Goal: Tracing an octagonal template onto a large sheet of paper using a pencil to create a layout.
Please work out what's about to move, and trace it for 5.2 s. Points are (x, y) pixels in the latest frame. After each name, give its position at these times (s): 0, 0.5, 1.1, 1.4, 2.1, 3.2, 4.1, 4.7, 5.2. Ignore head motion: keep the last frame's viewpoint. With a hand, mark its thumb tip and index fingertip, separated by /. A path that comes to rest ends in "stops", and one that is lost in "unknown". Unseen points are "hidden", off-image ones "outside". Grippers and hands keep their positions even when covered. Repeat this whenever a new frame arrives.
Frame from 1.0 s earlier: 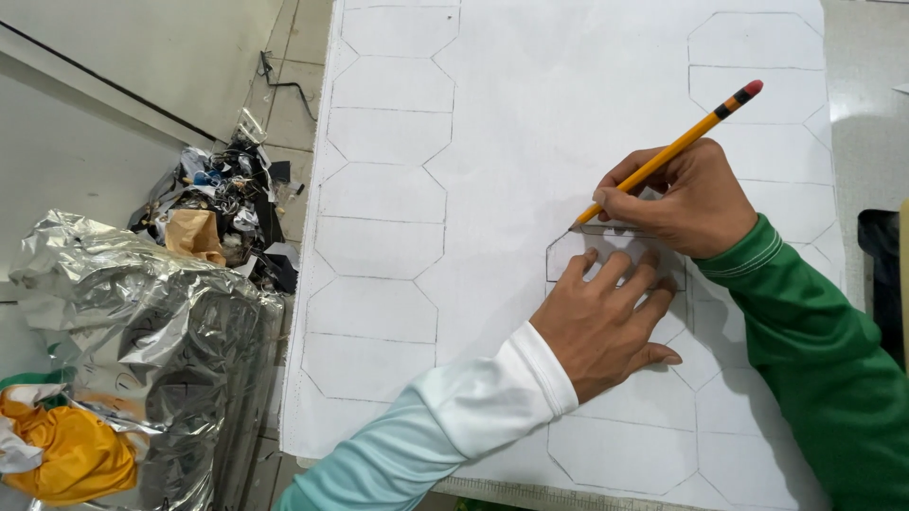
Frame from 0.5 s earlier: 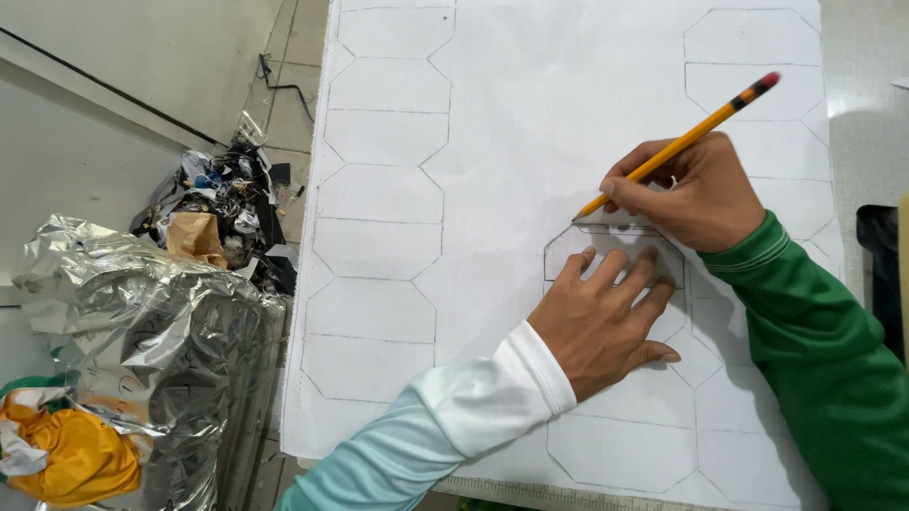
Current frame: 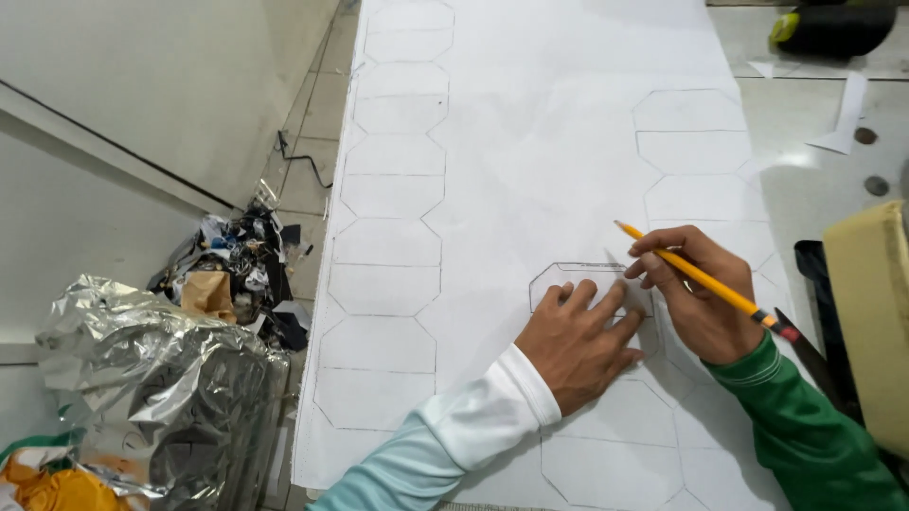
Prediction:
yellow pencil with red eraser: (706, 281) (671, 305) (648, 313) (608, 315) (582, 329) (457, 237) (477, 349) (498, 342) (496, 340)
left hand: (641, 353)/(629, 313) (593, 314)/(627, 301) (541, 294)/(567, 272) (544, 296)/(579, 231) (547, 301)/(566, 257) (521, 212)/(529, 229) (523, 321)/(520, 314) (527, 306)/(525, 298) (527, 303)/(524, 299)
right hand: (646, 253)/(641, 250) (631, 293)/(630, 271) (625, 295)/(604, 281) (581, 291)/(566, 284) (584, 302)/(582, 292) (581, 301)/(543, 305) (579, 301)/(538, 299) stops

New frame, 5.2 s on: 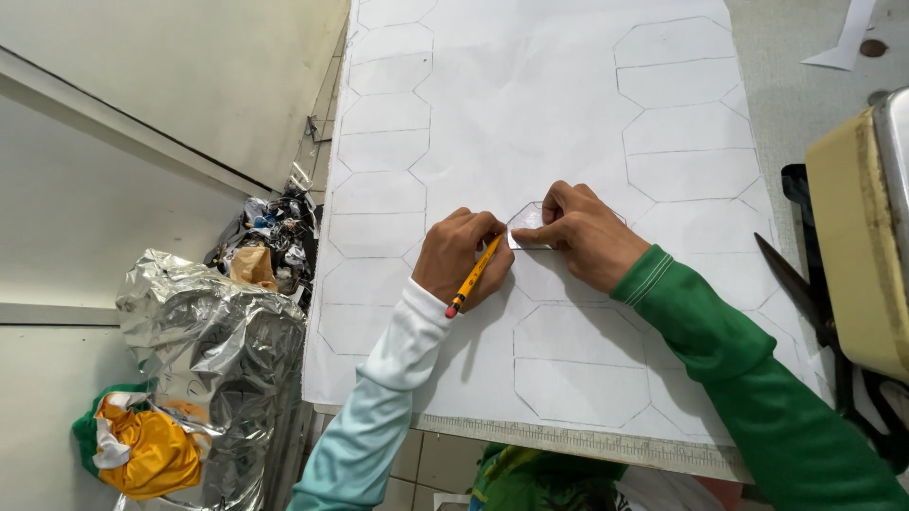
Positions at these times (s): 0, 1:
yellow pencil with red eraser: (476, 274) (472, 298)
left hand: (503, 239)/(502, 235) (501, 262)/(502, 258)

